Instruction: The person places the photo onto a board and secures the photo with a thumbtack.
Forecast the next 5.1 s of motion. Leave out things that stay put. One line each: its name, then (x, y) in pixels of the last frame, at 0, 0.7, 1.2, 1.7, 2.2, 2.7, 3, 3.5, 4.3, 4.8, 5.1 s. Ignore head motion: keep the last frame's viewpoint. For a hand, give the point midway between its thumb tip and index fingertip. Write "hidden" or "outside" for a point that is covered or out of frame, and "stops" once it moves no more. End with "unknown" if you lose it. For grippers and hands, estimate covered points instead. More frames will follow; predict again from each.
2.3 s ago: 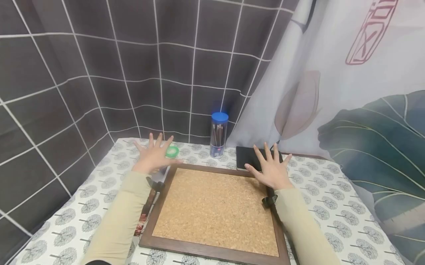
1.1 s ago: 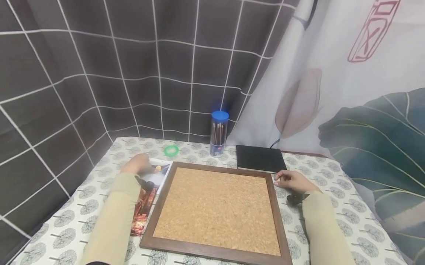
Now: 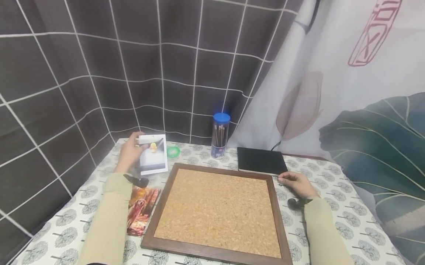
yellow duck photo: (153, 155) (184, 157) (195, 168) (194, 182) (196, 187) (197, 188) (196, 190) stops
small thumbtack: hidden hidden hidden hidden hidden hidden hidden hidden (285, 173) (282, 168) (259, 162)
left hand: (146, 138) (176, 143) (190, 153) (190, 166) (196, 174) (196, 175) (196, 176) stops
right hand: (282, 179) (282, 179) (282, 178) (282, 178) (282, 179) (283, 178) (283, 178) (286, 174) (288, 173) (285, 169) (262, 163)

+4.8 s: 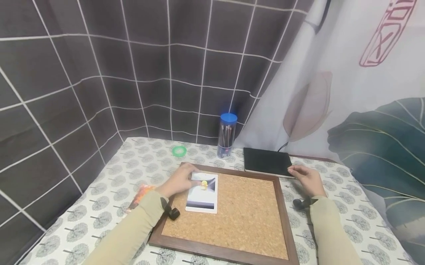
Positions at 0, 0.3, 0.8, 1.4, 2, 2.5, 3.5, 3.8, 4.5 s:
small thumbtack: (289, 169) (266, 163) (214, 166) (208, 173) stops
right hand: (292, 170) (269, 163) (217, 166) (210, 173) stops

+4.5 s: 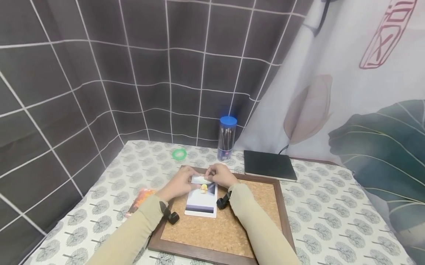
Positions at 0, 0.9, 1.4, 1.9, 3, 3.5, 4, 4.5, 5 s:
left hand: (202, 182) (202, 183) (202, 183) (202, 183) (202, 183) (200, 179) (159, 167) (147, 195) (146, 196)
right hand: (208, 179) (209, 178) (208, 178) (208, 178) (208, 178) (208, 177) (239, 170) (293, 186) (290, 189)

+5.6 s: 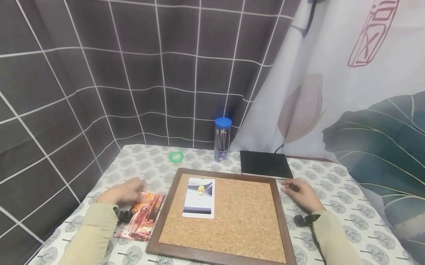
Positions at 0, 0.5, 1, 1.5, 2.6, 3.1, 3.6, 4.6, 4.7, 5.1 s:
dog photo with autumn leaves: (141, 216) (141, 216) (144, 214) (143, 213) (140, 211) (169, 202) (199, 205) (241, 199) (241, 200) (237, 200)
left hand: (145, 199) (143, 199) (144, 199) (145, 199) (141, 191) (161, 180) (192, 182) (233, 182) stops

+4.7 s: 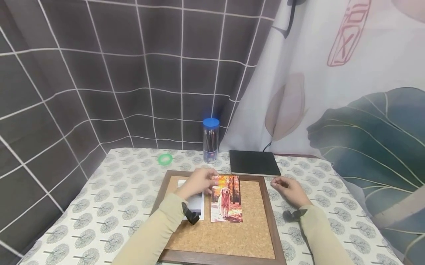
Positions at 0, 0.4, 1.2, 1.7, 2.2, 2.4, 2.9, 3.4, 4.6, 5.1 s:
small thumbtack: hidden hidden hidden hidden (268, 178) (256, 176) (226, 179) stops
right hand: (275, 184) (275, 183) (274, 185) (275, 185) (271, 181) (260, 177) (228, 181) stops

